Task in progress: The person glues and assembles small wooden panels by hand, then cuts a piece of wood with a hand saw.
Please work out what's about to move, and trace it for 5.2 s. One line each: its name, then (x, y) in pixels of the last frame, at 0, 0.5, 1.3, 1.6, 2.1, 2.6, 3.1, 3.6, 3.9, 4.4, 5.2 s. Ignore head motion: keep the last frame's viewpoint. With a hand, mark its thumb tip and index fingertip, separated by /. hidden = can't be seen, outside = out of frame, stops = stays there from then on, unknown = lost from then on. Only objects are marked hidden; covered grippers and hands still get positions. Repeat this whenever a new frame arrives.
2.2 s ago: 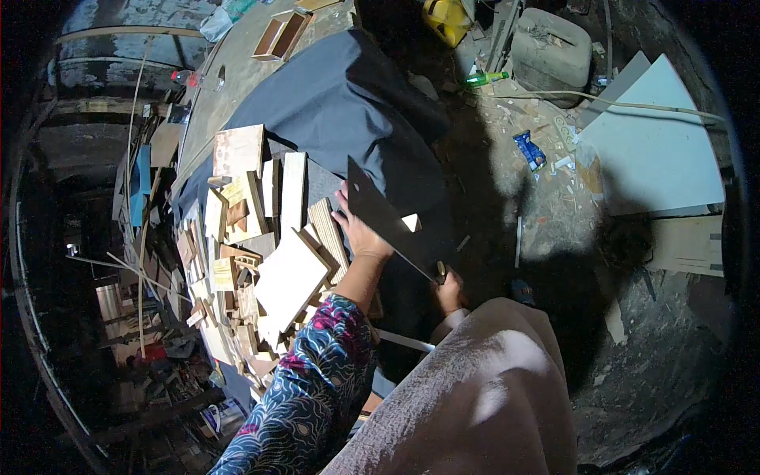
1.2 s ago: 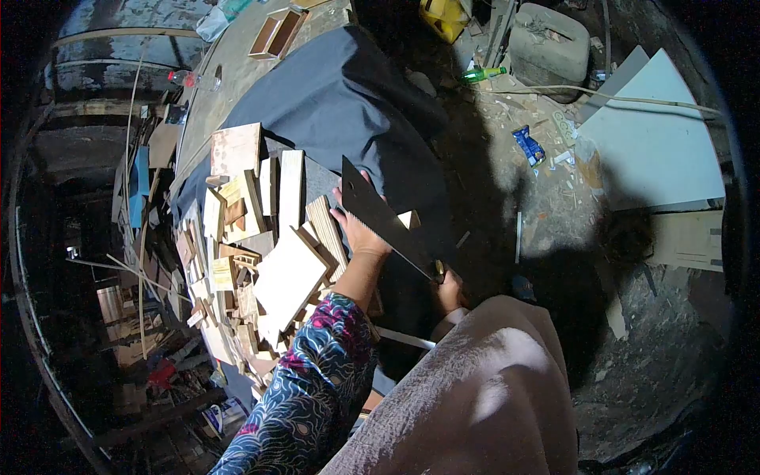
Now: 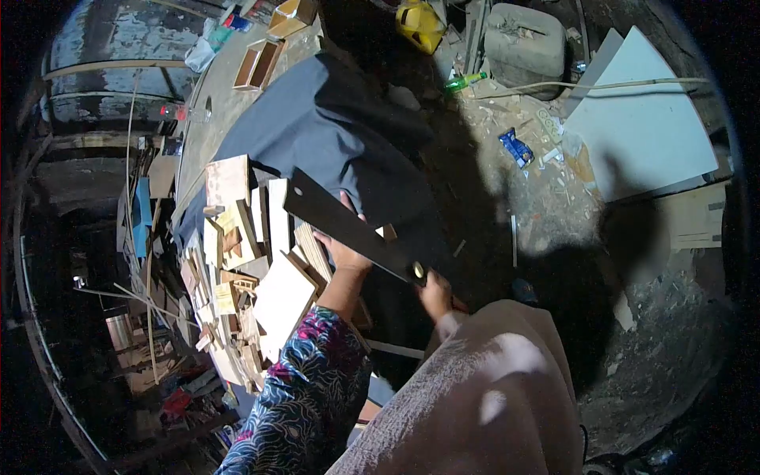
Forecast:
hand saw with dark blade: (362, 240) (370, 247) (369, 243) (371, 246) (368, 244) (361, 237) (346, 233) (354, 227) (367, 218) (380, 226) (393, 236)
left hand: (370, 223)/(352, 194) (368, 222)/(350, 198) (366, 218)/(345, 191) (364, 217)/(342, 193) (360, 214)/(340, 190) (359, 210)/(337, 186) (358, 210)/(339, 187) (370, 215)/(344, 188) (363, 218)/(342, 192) unknown
right hand: (420, 286)/(428, 275) (411, 279)/(422, 273) (429, 284)/(437, 276) (428, 286)/(438, 279) (420, 274)/(430, 273) (406, 264)/(419, 261) (403, 252)/(412, 255) (405, 270)/(416, 264) (395, 277)/(409, 274) (388, 275)/(406, 281) (407, 293)/(423, 292)

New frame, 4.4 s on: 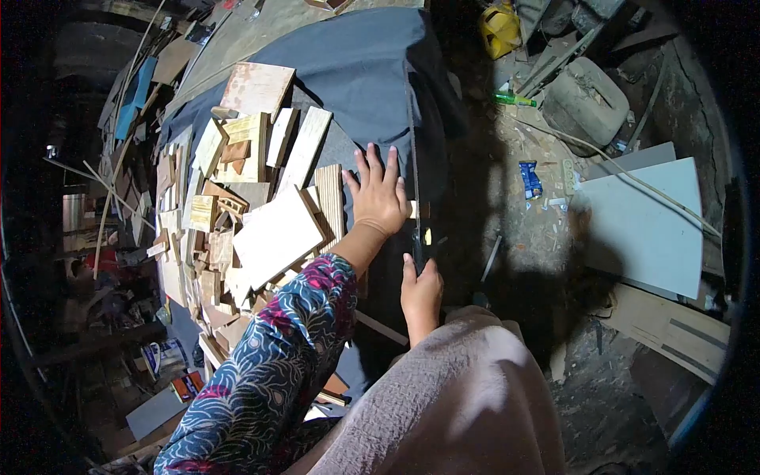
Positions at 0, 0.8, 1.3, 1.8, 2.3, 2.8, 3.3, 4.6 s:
hand saw with dark blade: (417, 204) (417, 217) (428, 212) (433, 219) (440, 222) (405, 200) (391, 200) hidden
right hand: (408, 256)/(418, 267) (411, 277)/(422, 281) (411, 272)/(419, 276) (411, 278)/(421, 281) (414, 279)/(429, 277) (420, 263)/(435, 260) (414, 264)/(427, 258) unknown

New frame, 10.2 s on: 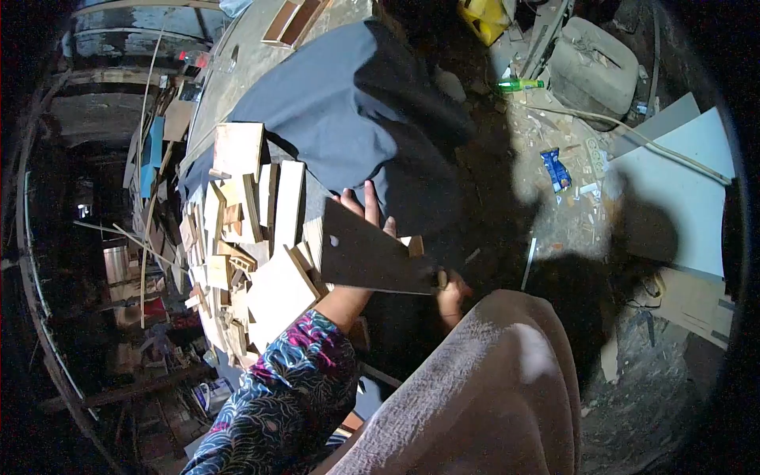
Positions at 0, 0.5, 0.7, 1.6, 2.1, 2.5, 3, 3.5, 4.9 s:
hand saw with dark blade: (386, 262) (367, 256) (358, 256) (370, 262) (351, 255) (367, 262) (351, 224) (365, 217) (432, 261)
left hand: (386, 221)/(368, 184) (386, 218)/(369, 181) (388, 221)/(368, 185) (386, 220)/(368, 183) (387, 220)/(366, 184) (387, 221)/(367, 183) (386, 220)/(366, 183) (373, 229)/(355, 198) (376, 264)/(353, 233)
right hand: (436, 283)/(445, 270) (424, 263)/(432, 261) (427, 261)/(435, 262) (435, 266)/(444, 267) (422, 266)/(429, 262) (434, 263)/(441, 260) (417, 274)/(428, 274) (401, 289)/(423, 291) (421, 334)/(433, 329)

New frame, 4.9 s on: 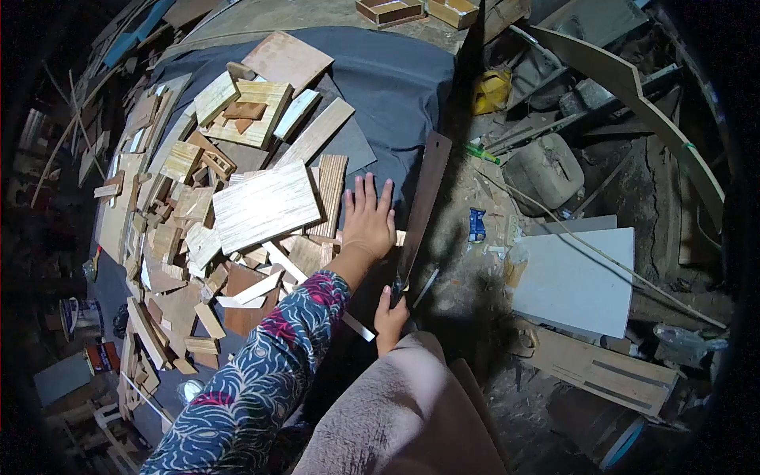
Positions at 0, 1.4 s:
hand saw with dark blade: (416, 232) (400, 249)

